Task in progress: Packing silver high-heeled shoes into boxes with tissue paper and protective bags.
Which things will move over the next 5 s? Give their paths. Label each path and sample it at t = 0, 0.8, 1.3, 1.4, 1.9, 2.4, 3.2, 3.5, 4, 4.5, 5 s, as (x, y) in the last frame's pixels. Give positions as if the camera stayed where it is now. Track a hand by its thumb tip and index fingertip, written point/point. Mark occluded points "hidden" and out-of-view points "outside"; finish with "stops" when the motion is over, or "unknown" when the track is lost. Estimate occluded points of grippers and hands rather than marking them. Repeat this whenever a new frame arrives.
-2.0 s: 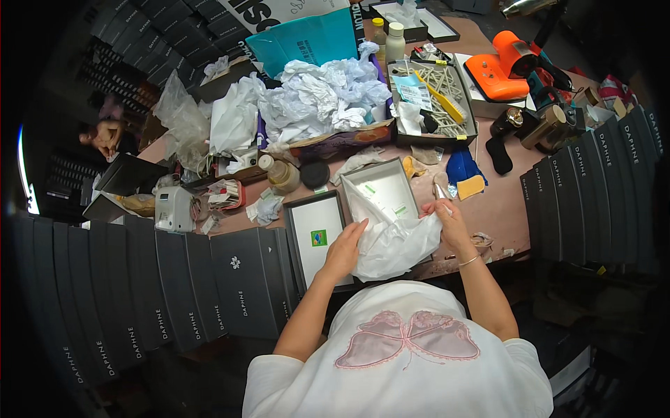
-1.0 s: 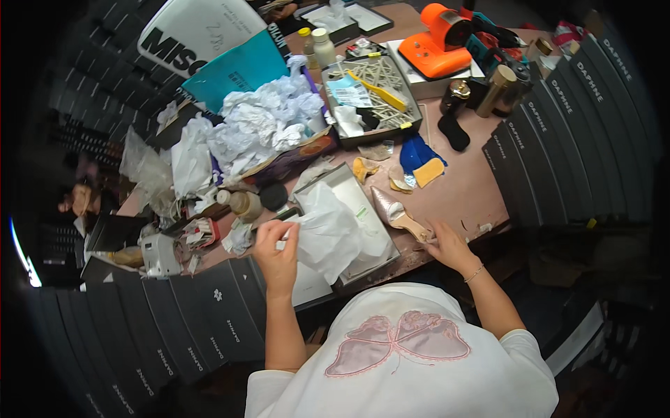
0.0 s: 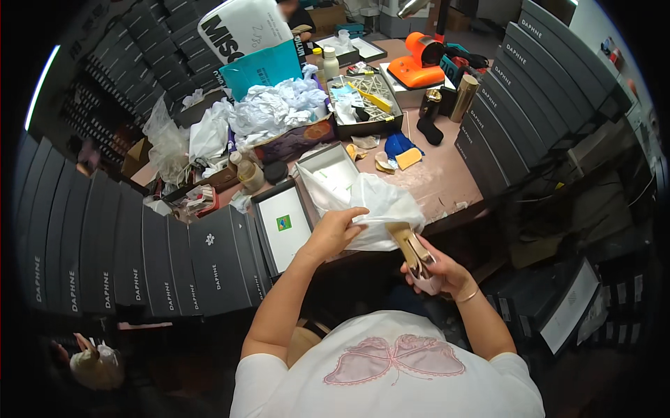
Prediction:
white protective shoe bag: (383, 212) (453, 280) (460, 299) (450, 278) (399, 226) (334, 203) (336, 188) (336, 191) hidden hidden hidden
gray shoebox base with white interior: (332, 183) (332, 183) (332, 183) (332, 183) (332, 183) (332, 183) (332, 183) (332, 183) (332, 183) (346, 209) (479, 47)
dark gray DAPHNE shoebox lid: (285, 227) (285, 227) (285, 227) (285, 227) (285, 227) (285, 227) (285, 227) (286, 232) (340, 171) (341, 201) (457, 37)
left hand: (363, 227)/(363, 213) (448, 335)/(467, 324) (456, 363)/(474, 355) (448, 351)/(465, 340) (369, 274)/(346, 242) (330, 217)/(342, 209) (348, 190)/(342, 190) (326, 249)/(317, 244) (331, 215)/(315, 205) (332, 234)/(333, 238) (384, 93)/(412, 91)
right hand: (431, 266)/(408, 235) (449, 304)/(438, 290) (448, 306)/(437, 294) (448, 299)/(436, 288) (382, 240)/(379, 220) (345, 248)/(332, 230) (355, 203)/(360, 175) (352, 209)/(347, 184) (363, 172)/(364, 160) (361, 196)/(363, 198) (474, 162)/(517, 93)

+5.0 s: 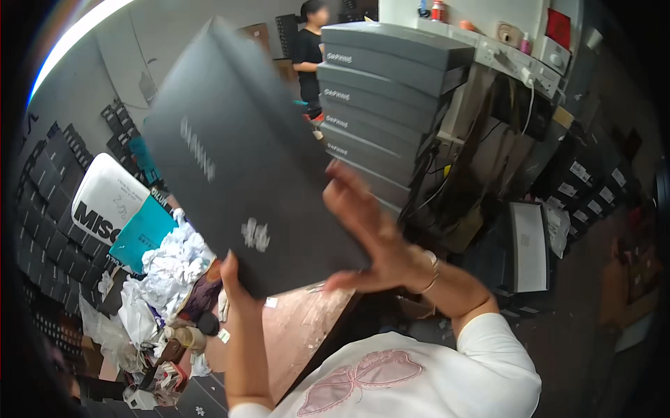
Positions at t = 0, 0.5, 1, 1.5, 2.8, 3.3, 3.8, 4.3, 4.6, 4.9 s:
gray shoebox base with white interior: (270, 157) (423, 27) hidden hidden hidden hidden hidden hidden hidden hidden
dark gray DAPHNE shoebox lid: (241, 172) outside hidden hidden hidden hidden hidden hidden hidden hidden
gray shoebox base with white interior: hidden hidden hidden outside (257, 326) (252, 319) stops
dark gray DAPHNE shoebox lid: (199, 405) (199, 405) (199, 405) outside (249, 320) (221, 404) stops
white protective shoe bag: hidden hidden hidden hidden hidden (265, 319) (260, 316) (272, 337) (265, 328) (255, 333)
silver high-heeled shoe: hidden hidden hidden hidden hidden (302, 346) (302, 346) (302, 346) (261, 314) (258, 306)
left hand: (225, 257)/(247, 231) (451, 58)/(430, 53) outside unknown
right hand: (326, 285)/(324, 192) (473, 3)/(458, 5) (299, 303)/(287, 296) outside/(235, 395) (279, 302)/(280, 308) (288, 315)/(278, 306) (287, 323)/(279, 319) (284, 324)/(274, 313) (279, 319)/(273, 312) (270, 296)/(260, 297)

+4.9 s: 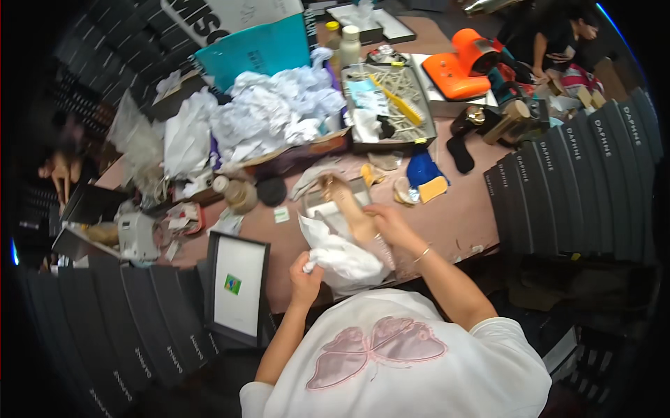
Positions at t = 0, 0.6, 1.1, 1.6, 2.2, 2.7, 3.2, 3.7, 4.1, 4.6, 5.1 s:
white protective shoe bag: (342, 259) (288, 253) (271, 275) stops
silver high-heeled shoe: (356, 219) (384, 225) (316, 311) (304, 276) (328, 270) (328, 266) (330, 270) (337, 273) (339, 275) (301, 266) (292, 261)
crumpled white tissue wad: hidden hidden hidden hidden (348, 263) (348, 265) (344, 273) (354, 284) (335, 254) (298, 253) hidden
left hand: (322, 263)/(320, 260) (312, 280)/(314, 273) (320, 280)/(338, 280) (286, 268)/(312, 266) (336, 272)/(326, 252) (340, 275)/(326, 250) (347, 282)/(330, 252) (348, 287)/(337, 256) (321, 261)/(339, 258) (299, 261)/(309, 258) (331, 252)/(337, 246)
right hand: (376, 218)/(363, 209) (406, 222)/(393, 212) (329, 269)/(323, 258) (346, 270)/(343, 262) (350, 275)/(349, 254) (350, 272)/(355, 256) (350, 282)/(349, 268) (358, 296)/(356, 282) (337, 265)/(340, 254) (361, 266)/(363, 235) (352, 283)/(355, 277)

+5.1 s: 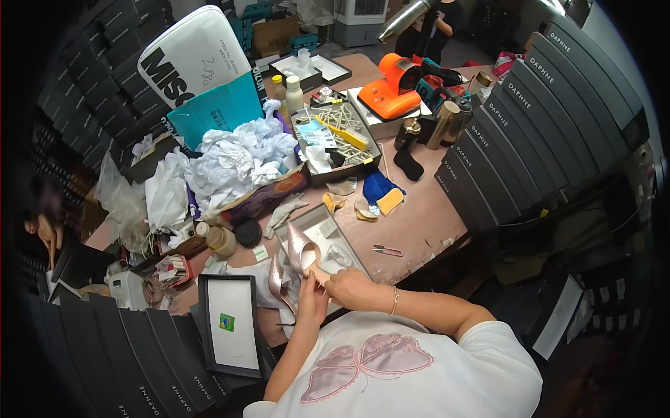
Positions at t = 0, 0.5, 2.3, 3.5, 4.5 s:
silver high-heeled shoe: (280, 287) (280, 287) (280, 287) (250, 291) (291, 271)
silver high-heeled shoe: (308, 261) (308, 275) (318, 268) (327, 245) (323, 252)
left hand: (310, 273)/(315, 268) (300, 284)/(317, 282) (309, 271)/(333, 267) (252, 288)/(231, 278) (300, 272)/(318, 290)
right hand: (334, 295)/(336, 289) (332, 265)/(328, 259) (318, 264)/(321, 216) (347, 269)/(340, 256) (341, 274)/(329, 272)

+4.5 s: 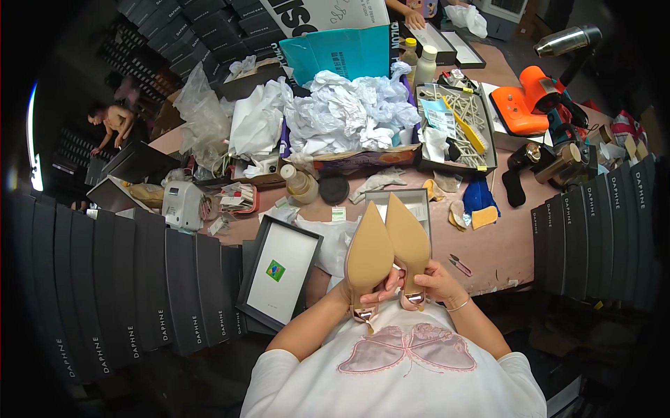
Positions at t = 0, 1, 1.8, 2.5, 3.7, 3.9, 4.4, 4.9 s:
silver high-heeled shoe: (368, 256) (379, 286) (373, 283) (370, 292) (366, 282) (357, 282) (347, 292) (350, 289)
silver high-heeled shoe: (408, 249) (391, 232) stops
yellowish rubber cleaning pad: (432, 190) (429, 188) (396, 265) (381, 272) (406, 237) (363, 202) (283, 172) (304, 199)
small translucent bottle with white cap: (296, 181) (296, 181) (296, 181) (296, 181) (296, 181) (296, 181) (292, 182) (316, 159)
left hand: (378, 261)/(387, 285) (382, 260)/(388, 253) (377, 250)/(383, 238) (366, 263)/(384, 245) (350, 253)/(371, 238) (336, 259)/(360, 248) (325, 276)/(340, 266) (325, 271)/(345, 260)
right hand: (414, 276)/(402, 266) (430, 202)/(431, 189) (395, 275)/(397, 259) (371, 261)/(383, 259) (404, 230)/(398, 229) (359, 210)/(353, 205) (304, 182)/(281, 169) (343, 144)/(348, 127)

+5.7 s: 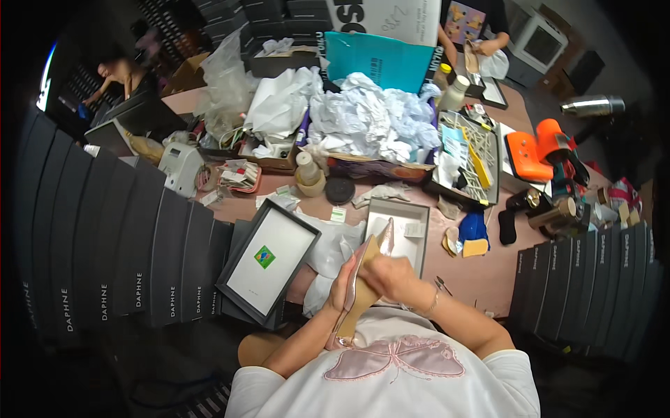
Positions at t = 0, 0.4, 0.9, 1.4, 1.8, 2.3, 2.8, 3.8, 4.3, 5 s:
silver high-heeled shoe: (357, 291) (359, 297) (358, 295) (357, 292) (359, 283) (355, 277) (336, 240) (345, 242) stops
silver high-heeled shoe: (387, 238) (387, 238) (387, 238) (387, 238) (387, 238) (387, 238) (386, 260) (382, 306) (387, 279) (370, 299)
yellowish rubber cleaning pad: (365, 271) hidden hidden hidden hidden hidden hidden hidden (435, 238) (455, 226)
left hand: (351, 257)/(370, 247) (352, 264)/(373, 255) (349, 259)/(376, 253) (344, 259)/(376, 258) (351, 254)/(376, 254) (341, 256)/(370, 254) (346, 230)/(332, 208) (369, 266)/(398, 272) (363, 242)/(393, 243) (323, 297)/(335, 275)
right hand: (362, 277)/(367, 268) (362, 264)/(370, 261) (352, 270)/(359, 261) (373, 277)/(383, 276) (362, 316)/(370, 310) (352, 283)/(358, 277) (385, 296)/(394, 295) (394, 274)/(394, 262) (432, 243)/(443, 219) (387, 358)/(386, 343)

